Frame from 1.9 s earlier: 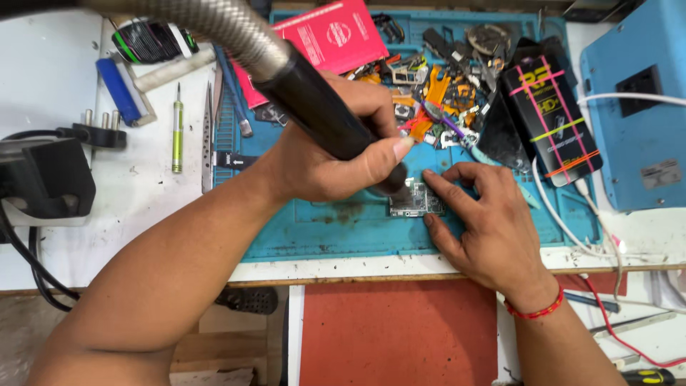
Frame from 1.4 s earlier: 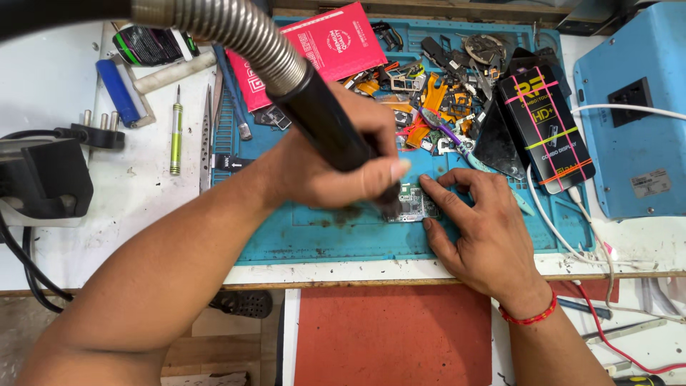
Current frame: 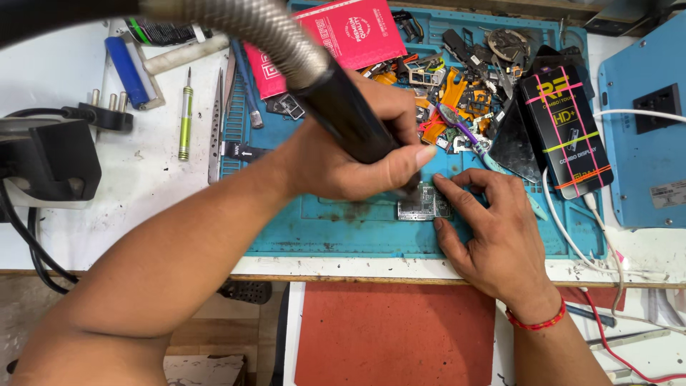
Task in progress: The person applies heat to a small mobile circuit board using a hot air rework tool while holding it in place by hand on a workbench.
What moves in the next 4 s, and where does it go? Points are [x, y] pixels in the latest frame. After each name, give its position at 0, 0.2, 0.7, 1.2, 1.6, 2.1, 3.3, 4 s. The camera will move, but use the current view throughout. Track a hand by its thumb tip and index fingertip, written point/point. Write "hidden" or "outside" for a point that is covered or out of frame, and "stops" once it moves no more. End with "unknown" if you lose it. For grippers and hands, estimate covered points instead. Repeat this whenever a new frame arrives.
black hot air rework gun with hose: [348, 120] [336, 118] [334, 130] [325, 131] [335, 127] [333, 132] [330, 122] [338, 133]
left hand: [430, 168]/[396, 165] [430, 161]/[395, 161] [426, 169]/[398, 159] [421, 167]/[399, 168] [415, 172]/[390, 172] [423, 170]/[397, 169] [413, 151]/[397, 159] [422, 176]/[396, 176]
right hand: [438, 222]/[437, 179] [440, 223]/[437, 179] [434, 222]/[443, 167] [433, 223]/[443, 165] [429, 225]/[430, 179] stops

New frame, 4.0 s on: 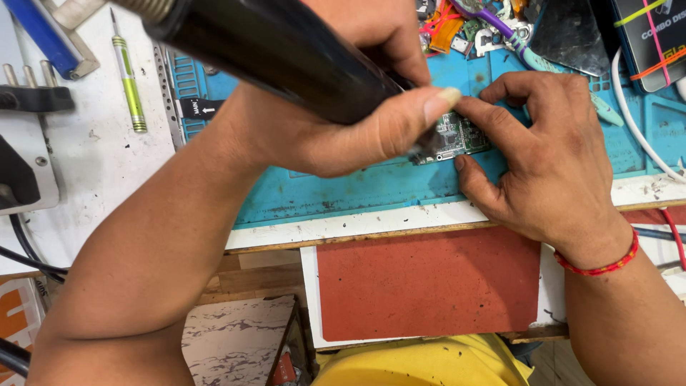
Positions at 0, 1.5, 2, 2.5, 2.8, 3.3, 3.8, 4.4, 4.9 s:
black hot air rework gun with hose: [295, 62] [246, 231] [280, 214] [275, 208] [277, 202] [293, 206] [277, 218] [286, 231] [267, 240]
left hand: [427, 104]/[392, 109] [317, 195]/[326, 149] [352, 186]/[345, 155] [351, 182]/[355, 165] [360, 175]/[358, 158] [354, 167]/[353, 151] [346, 175]/[343, 158] [350, 176]/[341, 162] [336, 190]/[336, 168]
right hand: [463, 159]/[461, 103] [476, 149]/[474, 102] [483, 135]/[483, 95] [499, 136]/[488, 88] [493, 131]/[480, 82] [489, 132]/[481, 82] [489, 133]/[478, 82] [492, 135]/[479, 87] [495, 133]/[481, 87]

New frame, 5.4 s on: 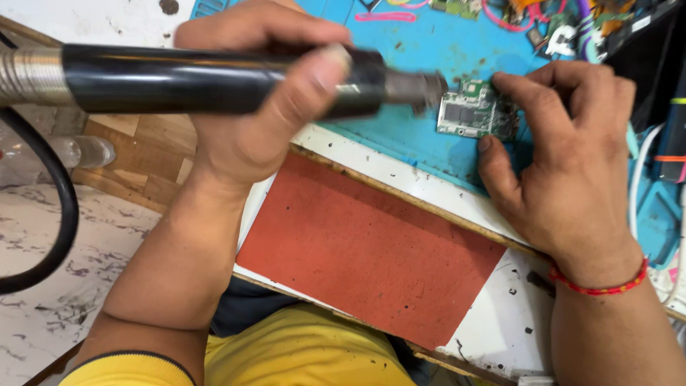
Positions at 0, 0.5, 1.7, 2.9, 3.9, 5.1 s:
black hot air rework gun with hose: [220, 83] [254, 104] [245, 114] [251, 109] [268, 121] [269, 99]
left hand: [339, 81]/[338, 60] [370, 123]/[355, 69] [360, 119]/[345, 70] [360, 120]/[344, 74] [373, 114]/[352, 76] [375, 111]/[355, 57]

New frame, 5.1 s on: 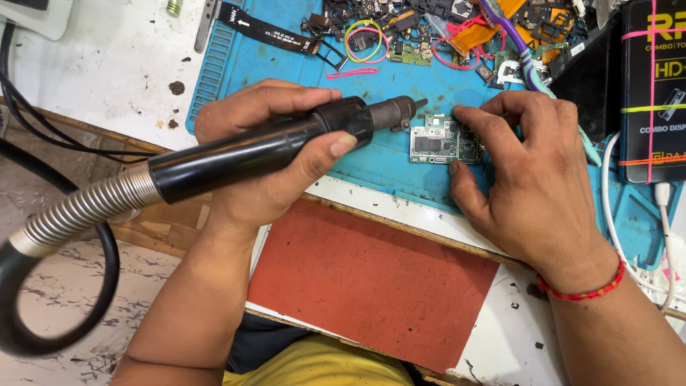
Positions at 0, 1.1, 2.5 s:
black hot air rework gun with hose: [259, 150] [250, 159] [255, 183]
left hand: [347, 150]/[328, 107] [332, 152]/[326, 133] [350, 173]/[340, 132]
right hand: [456, 167]/[461, 111] [472, 169]/[453, 117] [481, 167]/[457, 114]

